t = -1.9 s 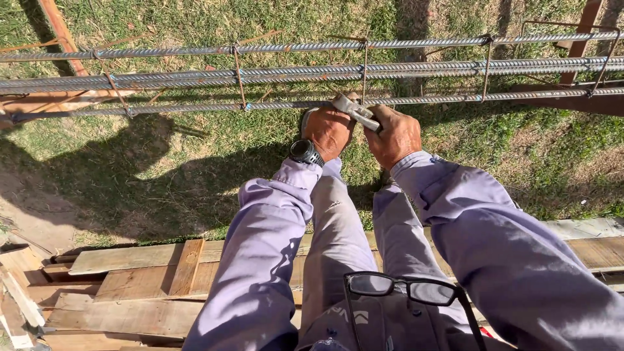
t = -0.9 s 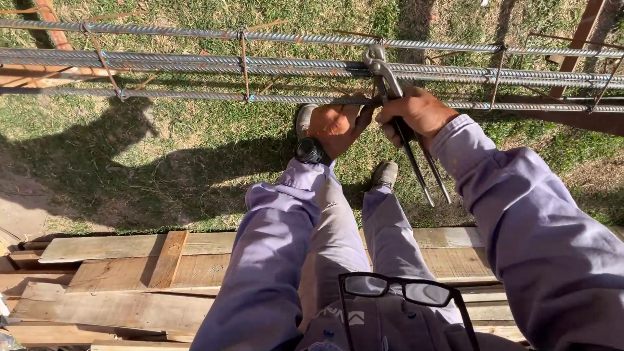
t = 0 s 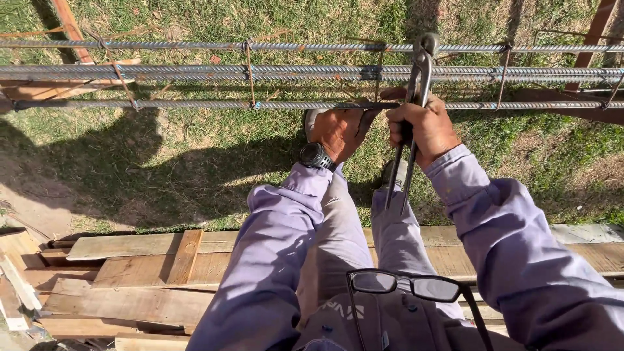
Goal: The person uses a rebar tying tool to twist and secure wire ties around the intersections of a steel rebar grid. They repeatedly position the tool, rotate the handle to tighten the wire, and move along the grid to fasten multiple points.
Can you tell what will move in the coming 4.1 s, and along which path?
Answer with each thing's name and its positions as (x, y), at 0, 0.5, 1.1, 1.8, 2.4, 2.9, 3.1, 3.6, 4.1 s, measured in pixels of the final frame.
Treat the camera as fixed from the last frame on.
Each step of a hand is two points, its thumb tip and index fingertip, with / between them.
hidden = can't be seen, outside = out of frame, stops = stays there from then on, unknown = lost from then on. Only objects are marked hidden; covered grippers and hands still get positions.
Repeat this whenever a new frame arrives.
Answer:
steel tying pincers: (411, 112) (405, 116) (396, 108) (382, 105) (394, 108) (413, 117) (451, 163) (383, 215) (382, 197)
bundle of thin tie wire: (363, 104) (368, 105) (363, 124) (352, 190) (309, 172) (338, 193) (336, 197) (334, 203) (327, 198)
left hand: (367, 117)/(358, 113) (375, 113)/(366, 114) (370, 141)/(357, 123) (378, 130)/(362, 121) (361, 124)/(359, 129) (365, 142)/(374, 127) (362, 141)/(369, 135) (365, 138)/(364, 120) (363, 136)/(357, 117)
right hand: (387, 112)/(384, 102) (382, 94)/(385, 95) (364, 109)/(378, 108) (375, 114)/(376, 103) (386, 112)/(384, 98) (393, 120)/(404, 100) (421, 175)/(428, 161) (392, 229)/(388, 210) (382, 222)/(375, 202)

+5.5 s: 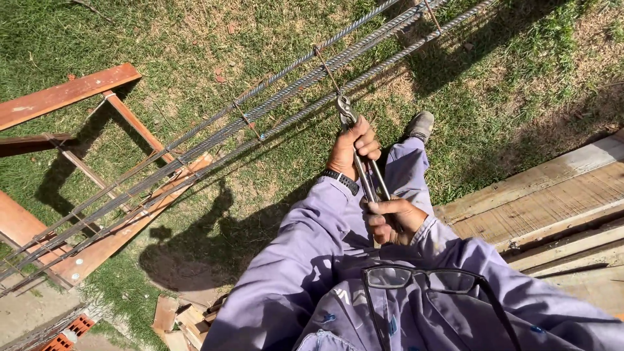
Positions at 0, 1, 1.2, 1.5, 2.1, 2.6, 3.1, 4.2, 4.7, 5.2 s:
steel tying pincers: (363, 158) (367, 156) (369, 158) (369, 151) (411, 160) outside (538, 77) (516, 15) (492, 22) (488, 20)
bundle of thin tie wire: (359, 185) (379, 186) (374, 188) (384, 185) (406, 178) (436, 148) (479, 112) hidden (437, 51) (442, 43)
left hand: (366, 114)/(362, 133) (381, 137)/(378, 143) (390, 136)/(360, 143) (392, 138)/(376, 145) (427, 153)/(420, 153) (389, 173)/(376, 183) (470, 115)/(464, 144) (441, 113)/(444, 116) (431, 78)/(429, 51) (443, 49)/(438, 38)
right hand: (369, 206)/(372, 210) (365, 204)/(372, 209) (367, 203)/(377, 206) (375, 206)/(378, 200) (423, 189)/(430, 192) (584, 90)/(559, 54) (506, 60)/(502, 69) (471, 22)/(476, 11) (443, 27)/(451, 26) (443, 24)/(451, 26)

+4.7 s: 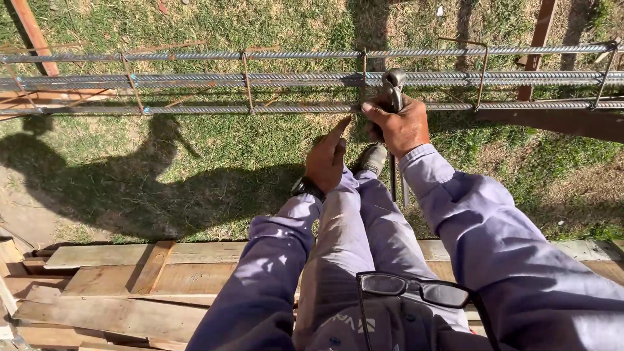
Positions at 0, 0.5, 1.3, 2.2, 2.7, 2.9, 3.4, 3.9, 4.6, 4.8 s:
steel tying pincers: (397, 127) (394, 123) (390, 113) (388, 139) (408, 138) (398, 128) (396, 123) (396, 130) (388, 137) (393, 137)
bundle of thin tie wire: (351, 122) (358, 117) (349, 129) (354, 123) (357, 120) (362, 114) (362, 111) (361, 116) (356, 123) (353, 130)
left hand: (337, 142)/(344, 118) (355, 124)/(357, 111) (355, 119)/(356, 114) (366, 127)/(352, 121) (363, 118)/(349, 122) (368, 120)/(351, 121) (368, 115)/(358, 119) (364, 118)/(356, 121) (360, 127)/(358, 126) (354, 132)/(351, 115)
right hand: (359, 106)/(367, 109) (360, 104)/(367, 109) (365, 88)/(364, 95) (372, 126)/(374, 121) (372, 122)/(380, 119) (369, 111)/(371, 112) (378, 98)/(378, 100) (375, 102)/(374, 101) (355, 112)/(362, 113) (353, 110)/(363, 115)

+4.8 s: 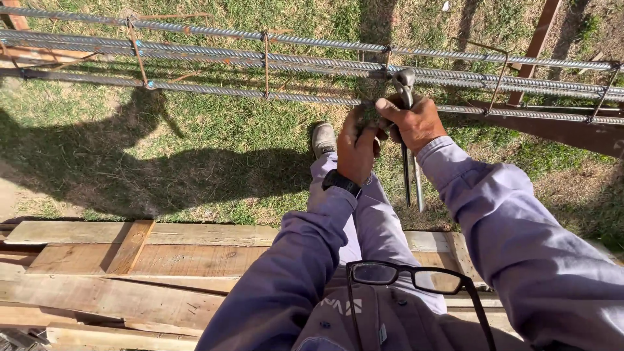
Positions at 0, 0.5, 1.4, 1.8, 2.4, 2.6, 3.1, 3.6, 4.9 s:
steel tying pincers: (409, 132) (387, 107) (399, 114) (398, 109) (435, 213) (417, 202) (396, 190) (386, 188) (369, 168)
bundle of thin tie wire: (371, 122) (359, 133) (339, 154) (364, 163) (361, 155) (357, 149) (358, 146) (352, 149) (388, 146)
left hand: (372, 124)/(370, 105) (386, 110)/(367, 112) (364, 116)/(362, 114) (375, 122)/(367, 127) (377, 117)/(379, 115) (372, 117)/(376, 114) (373, 118)/(374, 119) (373, 120)/(371, 122) (421, 165)/(386, 159)
right hand: (373, 101)/(381, 107) (363, 95)/(367, 98) (376, 100)/(384, 104) (376, 105)/(381, 107) (432, 230)/(428, 230) (414, 214)/(404, 196) (399, 196)/(390, 177) (380, 212)/(377, 216) (348, 216)/(346, 213)

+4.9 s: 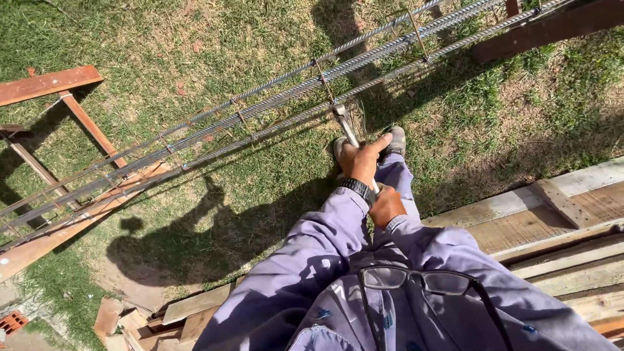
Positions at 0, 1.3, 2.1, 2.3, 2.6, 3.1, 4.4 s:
steel tying pincers: (361, 156) (361, 177) (361, 162) (360, 171) (367, 158) (368, 168) (442, 207)
bundle of thin tie wire: (357, 132) hidden hidden hidden (351, 155) (344, 145) (393, 201)
left hand: (388, 132)/(365, 142) (359, 144)/(348, 151) (376, 123)/(369, 142) (355, 129)/(350, 147) (360, 132)/(361, 137) (365, 133)/(352, 148) (394, 204)/(382, 209)
right hand: (370, 204)/(368, 203) (365, 210)/(369, 212) (367, 211)/(380, 202) (362, 211)/(370, 213) (390, 190)/(399, 182) (383, 208)/(390, 205) (412, 212)/(420, 218)

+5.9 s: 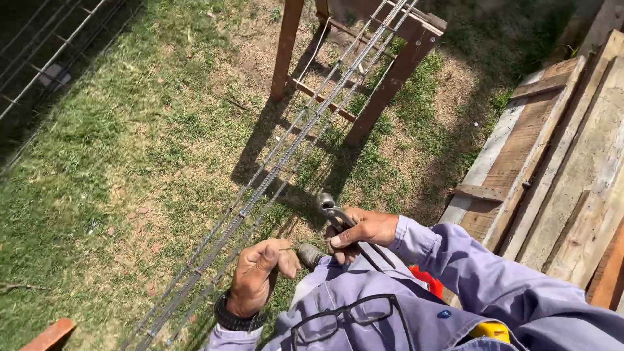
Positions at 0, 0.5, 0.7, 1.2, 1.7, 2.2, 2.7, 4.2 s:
steel tying pincers: (353, 234) (348, 220) (345, 230) (346, 95) (342, 70) (336, 64) stops
bundle of thin tie wire: (278, 268) (299, 264) (307, 269) (290, 208) (289, 194) (293, 212) (283, 201) (315, 189)
left hand: (272, 250)/(291, 253) (291, 268)/(285, 270) (298, 268)/(286, 285) (291, 208)/(300, 204) (296, 201)/(301, 203) (294, 207)/(299, 208) (284, 202)/(286, 199) (281, 158)/(285, 163)
right hand: (329, 244)/(338, 254) (336, 239)/(345, 242) (338, 243)/(351, 242) (347, 99)/(348, 94) (335, 74)/(333, 64) (263, 156)/(274, 154) (274, 157)/(279, 160) (270, 157)/(274, 157)

